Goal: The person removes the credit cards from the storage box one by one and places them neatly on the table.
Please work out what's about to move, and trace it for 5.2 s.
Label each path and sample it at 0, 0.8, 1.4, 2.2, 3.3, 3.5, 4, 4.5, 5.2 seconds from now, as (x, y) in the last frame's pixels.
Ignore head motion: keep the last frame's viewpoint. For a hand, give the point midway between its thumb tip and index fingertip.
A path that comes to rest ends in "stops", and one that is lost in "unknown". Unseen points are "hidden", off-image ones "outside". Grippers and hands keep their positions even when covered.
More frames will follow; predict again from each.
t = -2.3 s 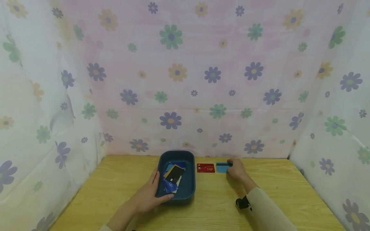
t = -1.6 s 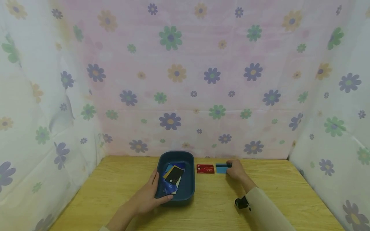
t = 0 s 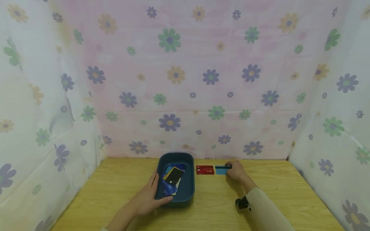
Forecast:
right hand: (223, 169) (225, 167) (219, 169) (209, 172) (192, 175) (188, 176) (178, 176) (170, 177) (169, 176)

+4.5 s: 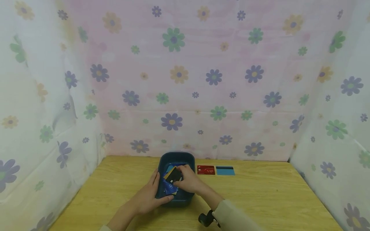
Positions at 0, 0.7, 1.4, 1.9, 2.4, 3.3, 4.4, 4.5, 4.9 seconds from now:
black chip card: (175, 176) (173, 175) (173, 175) (172, 178) (169, 180) (169, 181) (173, 176) (174, 175) (178, 176)
right hand: (171, 176) (170, 175) (170, 177) (170, 177) (171, 173) (168, 174) (173, 171) (174, 171) (179, 171)

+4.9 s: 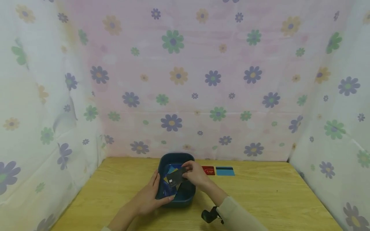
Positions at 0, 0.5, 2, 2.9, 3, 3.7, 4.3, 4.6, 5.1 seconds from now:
black chip card: (177, 176) (182, 177) (201, 172) (215, 173) (217, 173) (228, 176) (236, 176) (242, 174) (246, 172)
right hand: (179, 172) (183, 172) (201, 170) (215, 171) (216, 171) (228, 174) (236, 173) (242, 171) (246, 169)

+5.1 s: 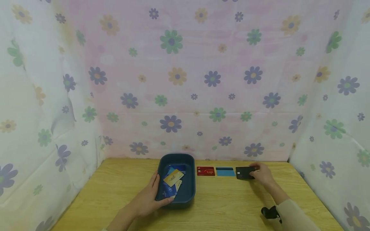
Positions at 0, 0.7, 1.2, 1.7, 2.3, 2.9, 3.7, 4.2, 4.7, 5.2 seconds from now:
right hand: (246, 169) (243, 168) (242, 169) (242, 169) (242, 169) (240, 166) (229, 169) (220, 171) (212, 173) (204, 175)

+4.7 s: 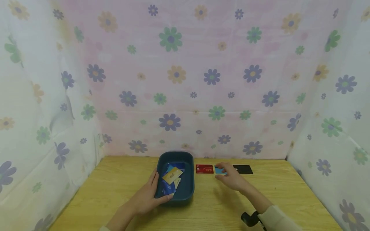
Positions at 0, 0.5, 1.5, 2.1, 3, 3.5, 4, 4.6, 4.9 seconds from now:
right hand: (211, 171) (203, 173) (184, 176) (173, 177) (168, 172) (169, 175) (169, 175) (168, 170) (168, 170)

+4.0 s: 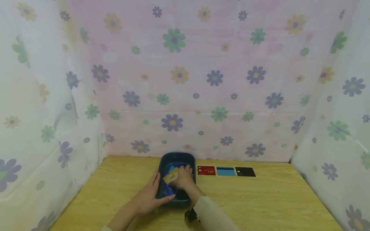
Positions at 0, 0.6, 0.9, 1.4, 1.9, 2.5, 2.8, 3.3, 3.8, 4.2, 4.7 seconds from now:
gold VIP card: (172, 176) (171, 176) (170, 176) (170, 178) (171, 175) (179, 174) (183, 175) (189, 174) (194, 172) (199, 172) (205, 172)
right hand: (170, 176) (170, 171) (170, 170) (170, 171) (172, 167) (179, 167) (183, 167) (190, 167) (195, 167) (199, 168) (206, 169)

